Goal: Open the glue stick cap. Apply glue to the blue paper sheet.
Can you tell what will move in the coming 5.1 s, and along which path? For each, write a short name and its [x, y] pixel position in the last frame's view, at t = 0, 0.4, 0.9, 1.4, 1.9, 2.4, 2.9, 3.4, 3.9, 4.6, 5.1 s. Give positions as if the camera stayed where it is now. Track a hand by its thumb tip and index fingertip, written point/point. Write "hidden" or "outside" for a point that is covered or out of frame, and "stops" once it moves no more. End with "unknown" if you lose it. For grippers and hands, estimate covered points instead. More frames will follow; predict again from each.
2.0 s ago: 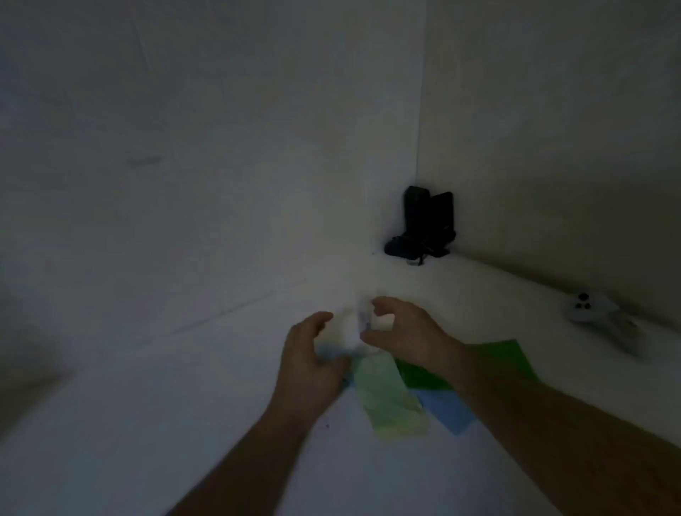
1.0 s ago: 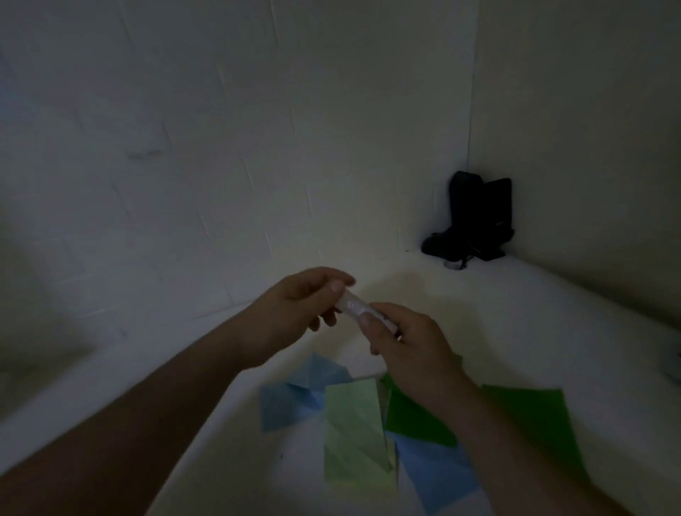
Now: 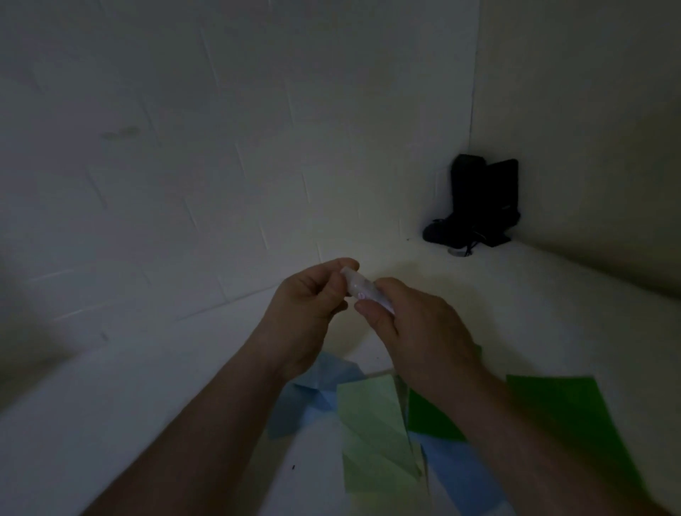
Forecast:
white glue stick: [368, 291] [367, 313] [382, 302] [357, 287] [343, 288] [347, 287] [343, 287] [345, 289] [422, 254] [424, 248] [378, 302]
translucent glue stick cap: [347, 273] [273, 251] hidden hidden hidden hidden hidden hidden [346, 324] stops
blue paper sheet: [298, 410] [298, 410] [298, 410] [298, 410] [298, 410] [298, 410] [298, 410] [298, 410] [298, 410] [288, 399] [281, 392]
light green paper sheet: [377, 431] [377, 431] [377, 431] [377, 431] [377, 431] [377, 431] [377, 431] [377, 431] [404, 458] [425, 408] [443, 416]
pale yellow paper sheet: [388, 501] [388, 501] [388, 501] [388, 501] [388, 501] [388, 501] [388, 501] [388, 501] [388, 501] [388, 501] [435, 451]
left hand: [342, 276]/[355, 271] [269, 253]/[283, 253] [345, 322]/[344, 317] [338, 279]/[358, 271] [321, 276]/[345, 272] [330, 278]/[344, 271] [326, 280]/[342, 277] [329, 280]/[350, 280] [411, 465]/[417, 384] [366, 385]/[384, 368] [268, 383]/[286, 364]
right hand: [363, 298]/[371, 311] [372, 294]/[358, 330] [385, 308]/[352, 306] [364, 310]/[372, 302] [364, 304]/[360, 304] [368, 303]/[354, 298] [361, 312]/[362, 305] [361, 303]/[347, 303] [434, 269]/[411, 274] [433, 266]/[411, 272] [390, 315]/[374, 325]

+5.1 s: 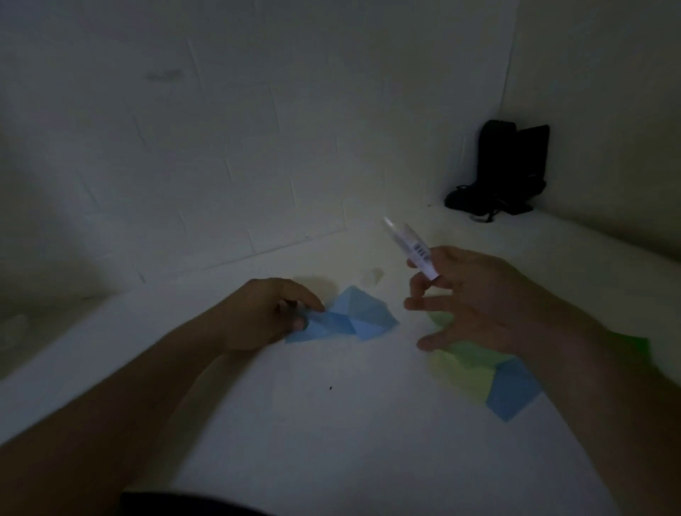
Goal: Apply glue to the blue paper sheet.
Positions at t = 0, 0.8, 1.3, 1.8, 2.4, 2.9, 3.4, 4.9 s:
white glue stick: [413, 248] [403, 247] [405, 244] [426, 208] [380, 254] [360, 275] [356, 271] [365, 263]
blue paper sheet: [319, 326] [345, 318] [344, 372] [331, 361] [323, 359] [325, 365] [326, 367] [341, 363]
creased blue paper sheet: [365, 312] [387, 310] [385, 299] [393, 302] [393, 302] hidden hidden hidden
light green paper sheet: [470, 349] hidden hidden [445, 333] stops
pale yellow paper sheet: [464, 375] [453, 353] [453, 353] [453, 353] hidden hidden hidden hidden
left hand: [302, 322]/[319, 305] [357, 337]/[361, 299] [338, 364]/[346, 362] [333, 348]/[318, 337] [314, 377]/[328, 361] [313, 385]/[325, 371] [326, 377]/[350, 360] [330, 376]/[347, 362]
right hand: [425, 259]/[408, 269] [406, 264]/[390, 261] [417, 252]/[394, 257] [435, 200]/[429, 208] [409, 219]/[386, 257] [344, 261]/[350, 270] [346, 257]/[347, 263] [359, 244]/[359, 253]

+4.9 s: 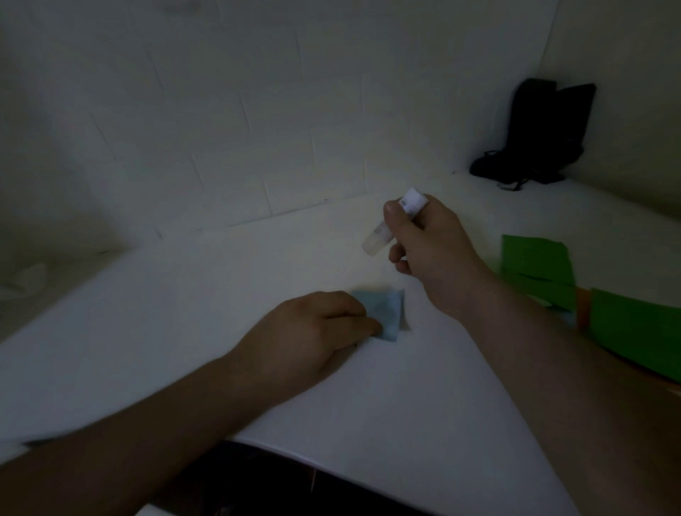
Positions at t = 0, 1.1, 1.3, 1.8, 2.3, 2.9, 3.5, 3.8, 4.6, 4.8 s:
white glue stick: [395, 221] [382, 267] [375, 278] [360, 269] [369, 269] [372, 271] [401, 269] [412, 263] [416, 267] [391, 267]
blue paper sheet: [381, 313] [392, 347] [391, 350] [390, 346] [393, 339] [398, 340] [391, 335] stops
left hand: [355, 333]/[373, 321] [379, 403]/[386, 345] [382, 402]/[386, 332] [378, 415]/[392, 344] [387, 416]/[405, 336] [381, 374]/[397, 329] [379, 330]/[351, 284] [376, 330]/[358, 281] stops
right hand: [390, 201]/[388, 211] [362, 265]/[377, 269] [355, 279]/[364, 270] [344, 270]/[348, 263] [352, 267]/[359, 262] [357, 270]/[364, 268] [383, 274]/[394, 268] [392, 262]/[405, 263] [395, 269]/[417, 272] [373, 265]/[386, 269]

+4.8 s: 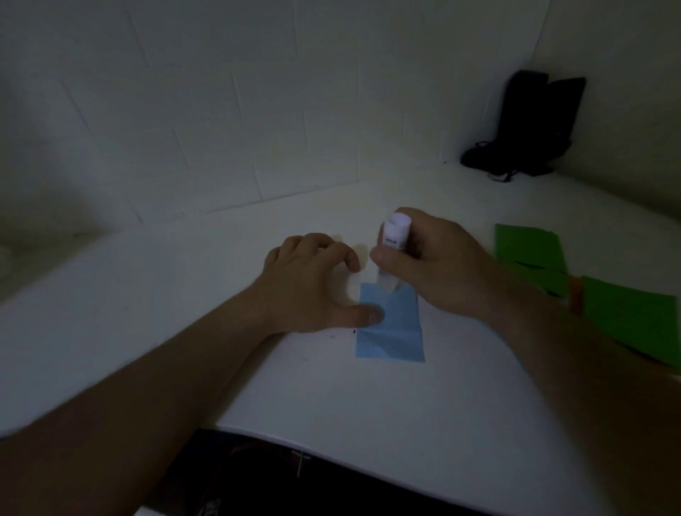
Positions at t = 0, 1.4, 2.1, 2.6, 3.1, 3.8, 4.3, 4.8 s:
white glue stick: [393, 251] [381, 245] [416, 262] [437, 223] [399, 266] [375, 267] [376, 249] [366, 266]
right hand: [374, 249]/[388, 254] [360, 242]/[371, 248] [397, 266]/[418, 266] [419, 227]/[444, 238] [379, 270]/[398, 271] [357, 271]/[378, 276] [357, 246]/[369, 254] [349, 271]/[365, 272]

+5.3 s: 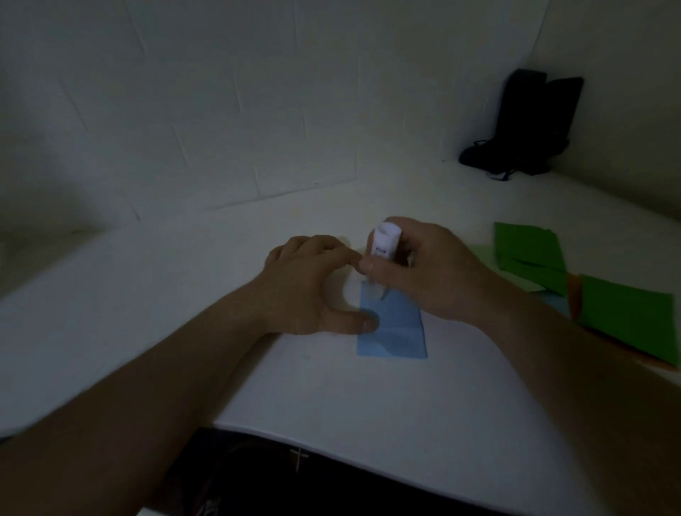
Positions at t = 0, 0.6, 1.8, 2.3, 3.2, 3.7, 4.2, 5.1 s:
white glue stick: [382, 259] [416, 267] [398, 262] [362, 272] [388, 248] [393, 277] [431, 262] [415, 267]
left hand: [372, 324]/[366, 263] [368, 331]/[368, 279] [365, 336]/[368, 276] [366, 332]/[370, 273] [366, 333]/[368, 269] [365, 335]/[371, 276] stops
right hand: [362, 261]/[375, 264] [402, 274]/[414, 271] [380, 266]/[390, 268] [343, 273]/[355, 274] [368, 251]/[380, 255] [376, 280]/[392, 282] [413, 261]/[433, 266] [396, 266]/[409, 269]

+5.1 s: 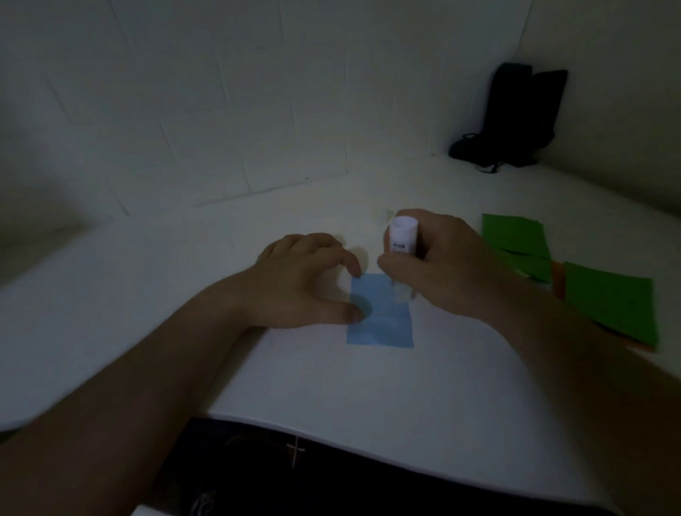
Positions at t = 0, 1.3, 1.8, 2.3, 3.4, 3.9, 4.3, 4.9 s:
white glue stick: [402, 256] [361, 279] [408, 279] [378, 283] [376, 286] [363, 272] [359, 287] [381, 288]
blue paper sheet: [380, 311] [383, 326] [380, 311] [380, 320] [381, 325] [381, 321] [378, 330] [380, 322]
left hand: [357, 320]/[360, 269] [351, 336]/[359, 266] [352, 340]/[363, 276] [352, 338]/[366, 266] [351, 337]/[362, 264] [348, 345]/[357, 265] stops
right hand: [383, 256]/[397, 259] [342, 284]/[354, 281] [388, 283]/[408, 281] [359, 288]/[373, 285] [357, 288]/[368, 287] [340, 269]/[357, 274] [343, 291]/[361, 290] [362, 293]/[370, 288]

